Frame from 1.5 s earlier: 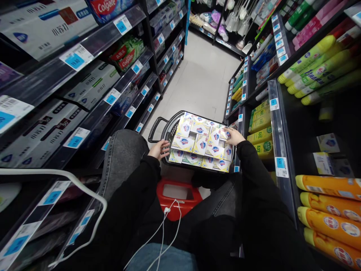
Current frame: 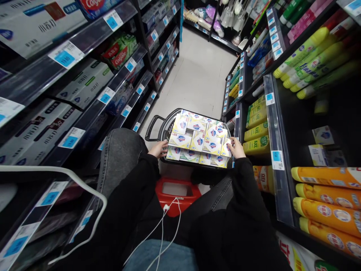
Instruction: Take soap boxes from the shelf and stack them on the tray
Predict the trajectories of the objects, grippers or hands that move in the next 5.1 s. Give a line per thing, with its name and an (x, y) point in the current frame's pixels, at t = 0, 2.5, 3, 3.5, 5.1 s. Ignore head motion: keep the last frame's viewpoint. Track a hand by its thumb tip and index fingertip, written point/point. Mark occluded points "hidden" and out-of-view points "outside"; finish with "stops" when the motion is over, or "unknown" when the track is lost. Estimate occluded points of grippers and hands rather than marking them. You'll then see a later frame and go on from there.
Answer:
white and yellow soap box: (318, 155) hidden (284, 120) (233, 126) (260, 121)

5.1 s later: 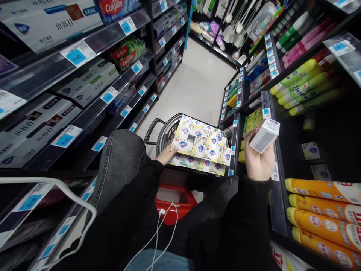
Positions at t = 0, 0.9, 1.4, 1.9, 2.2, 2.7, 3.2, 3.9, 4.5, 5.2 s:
white and yellow soap box: (264, 135) (223, 139) stops
left hand: (177, 147)/(174, 143) (176, 148)/(173, 145) (176, 148)/(172, 145) (176, 148)/(173, 145) (173, 147)/(167, 140) (227, 140)/(226, 137) (219, 158)/(225, 140) (209, 162)/(212, 149) (191, 135)/(180, 125) (189, 158)/(197, 137)
right hand: (274, 132)/(269, 124) (222, 138)/(222, 136) (223, 137)/(223, 136) (232, 142)/(234, 145) (224, 153)/(227, 157) (225, 150)/(224, 150) (225, 149)/(224, 149) (225, 150)/(224, 150) (228, 150)/(225, 150) (224, 150)/(224, 149)

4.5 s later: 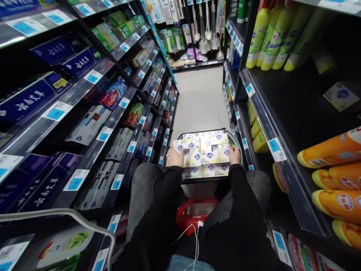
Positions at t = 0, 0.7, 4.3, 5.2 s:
left hand: (185, 149)/(174, 144) (194, 169)/(194, 148) unknown

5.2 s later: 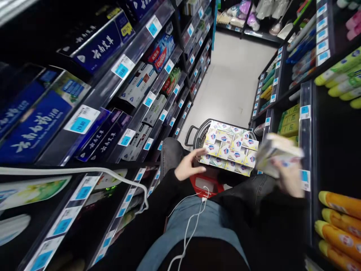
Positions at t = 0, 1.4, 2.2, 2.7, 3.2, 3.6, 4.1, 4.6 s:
white and yellow soap box: (272, 160) (207, 167) (231, 179) (207, 161) (208, 159) stops
white and yellow soap box: (284, 151) (173, 167) (181, 165) (177, 166) (180, 166) (191, 166) (205, 175) (239, 190)
left hand: (205, 168)/(206, 149) (173, 169)/(176, 156) (181, 169)/(183, 155) (178, 169)/(179, 155) (182, 170)/(182, 156) (192, 171)/(192, 161) (208, 189)/(205, 167) (242, 205)/(247, 179)
right hand: (272, 153)/(277, 146) (206, 173)/(207, 162) (229, 189)/(231, 166) (210, 166)/(210, 157) (211, 162)/(210, 159) (209, 162)/(210, 158) (217, 175)/(213, 170) (239, 180)/(224, 174)

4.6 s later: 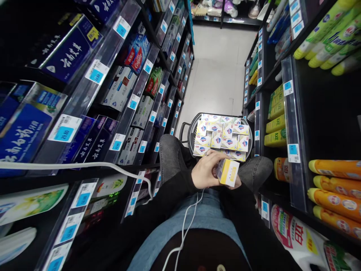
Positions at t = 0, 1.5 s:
white and yellow soap box: (227, 172) (218, 154)
left hand: (229, 184)/(231, 160) (198, 154)/(198, 153)
right hand: (227, 164)/(215, 161) (224, 155)/(226, 154)

